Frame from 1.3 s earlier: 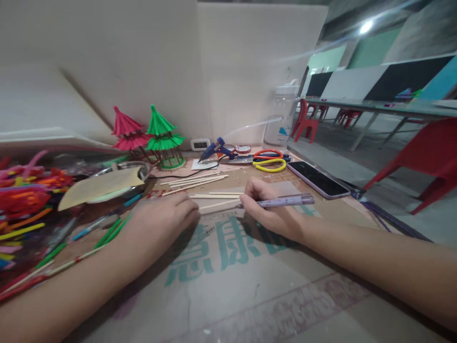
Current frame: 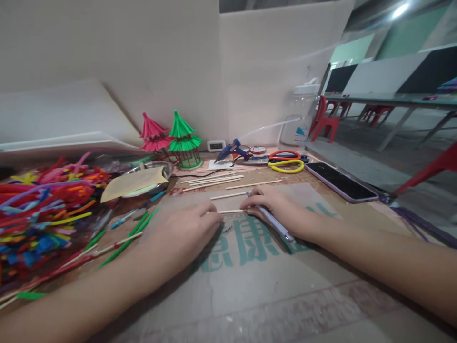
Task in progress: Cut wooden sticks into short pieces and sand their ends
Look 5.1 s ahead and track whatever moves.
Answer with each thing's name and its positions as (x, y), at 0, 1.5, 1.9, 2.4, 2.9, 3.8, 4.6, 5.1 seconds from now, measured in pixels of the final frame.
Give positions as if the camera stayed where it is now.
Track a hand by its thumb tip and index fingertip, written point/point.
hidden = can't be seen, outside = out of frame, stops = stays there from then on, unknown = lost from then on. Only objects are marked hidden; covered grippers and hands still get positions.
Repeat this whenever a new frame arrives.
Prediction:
purple pen: (273, 222) (279, 226) (280, 226) (281, 226) (279, 226) (279, 226) (288, 202) (288, 193)
left hand: (215, 226)/(221, 226) (210, 254)/(232, 229) (210, 253)/(231, 229) (208, 253)/(230, 229) (215, 254)/(233, 228) (207, 250)/(229, 230) (206, 243)/(229, 228) (202, 245)/(228, 230)
right hand: (246, 209)/(241, 212) (250, 214)/(243, 219) (252, 214)/(242, 219) (253, 214)/(243, 219) (249, 213)/(243, 219) (251, 214)/(242, 219) (251, 201)/(255, 201) (253, 198)/(263, 205)

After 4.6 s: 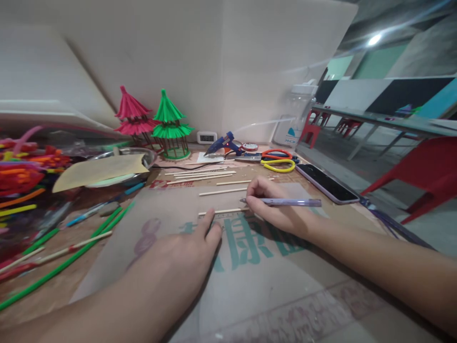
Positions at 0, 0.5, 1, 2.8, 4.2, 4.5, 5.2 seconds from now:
purple pen: (284, 202) (284, 193) (282, 196) (282, 197) (283, 192) (281, 194) (288, 209)
left hand: (191, 246)/(218, 228) (187, 248)/(216, 230) (188, 253)/(214, 232) (190, 249)/(217, 231) (190, 248)/(218, 231) (202, 216)/(210, 220) (194, 182)/(192, 185)
right hand: (245, 200)/(249, 200) (247, 196)/(258, 204) (246, 199)/(257, 204) (247, 198)/(258, 205) (247, 194)/(257, 200) (247, 194)/(255, 201) (249, 200)/(252, 208)

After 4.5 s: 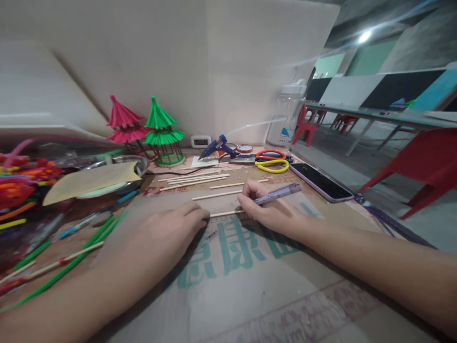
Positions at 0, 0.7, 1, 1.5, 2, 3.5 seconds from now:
purple pen: (273, 196) (280, 211) (280, 208) (258, 222) (262, 223) (250, 221)
thin wooden stick: (217, 194) (217, 194) (221, 196) (218, 212) (214, 213) (205, 215)
small clear ruler: (218, 221) (218, 221) (218, 221) (218, 221) (213, 222) (209, 221)
left hand: (195, 222)/(204, 225) (188, 188)/(186, 191) (203, 200)/(204, 203) (195, 225)/(202, 224) (185, 260)/(211, 232) (185, 259)/(209, 245)
right hand: (239, 198)/(248, 204) (240, 205)/(244, 212) (240, 199)/(241, 205) (230, 210)/(223, 206) (238, 213)/(225, 215) (223, 214)/(212, 217)

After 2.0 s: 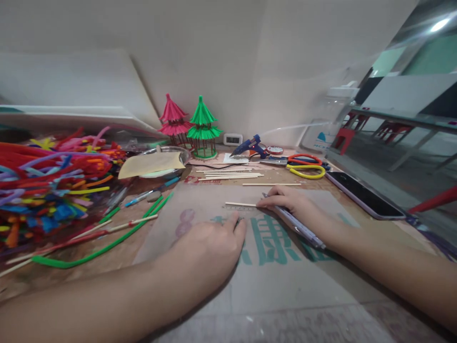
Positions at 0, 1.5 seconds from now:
purple pen: (294, 222) (281, 218)
left hand: (222, 241)/(242, 222) (221, 240)/(240, 233)
right hand: (269, 209)/(256, 209) (254, 208)/(243, 209)

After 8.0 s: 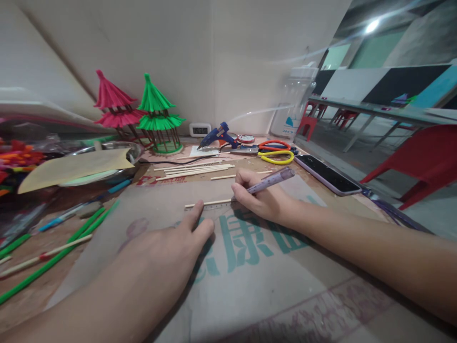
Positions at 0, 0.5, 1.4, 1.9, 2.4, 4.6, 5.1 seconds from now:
purple pen: (267, 183) (267, 176) (259, 189) (249, 210) (251, 214) (249, 215) (247, 214)
thin wooden stick: (233, 176) (233, 176) (228, 188) (215, 203) (214, 207) stops
small clear ruler: hidden (215, 208) (215, 208) (207, 213) stops
right hand: (233, 186)/(244, 194) (233, 181)/(244, 189) (239, 186)/(239, 189) (224, 202)/(216, 205) (224, 204)/(217, 209) stops

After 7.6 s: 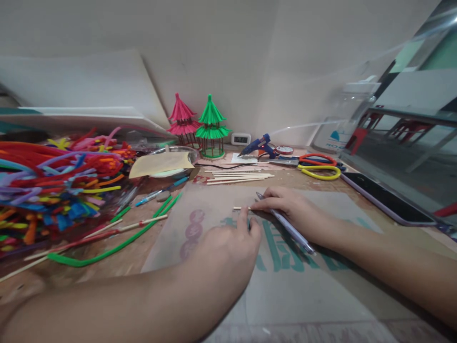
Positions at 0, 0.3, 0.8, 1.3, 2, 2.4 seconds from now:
purple pen: (286, 224) (286, 225) (285, 225) (286, 224) (286, 224) (328, 208)
thin wooden stick: (249, 208) (249, 209) (249, 209) (248, 208) (249, 208) (261, 209)
right hand: (262, 211)/(249, 210) (262, 210)/(249, 211) (261, 211)/(249, 211) (262, 211)/(249, 210) (263, 210)/(251, 210) (279, 192)/(276, 195)

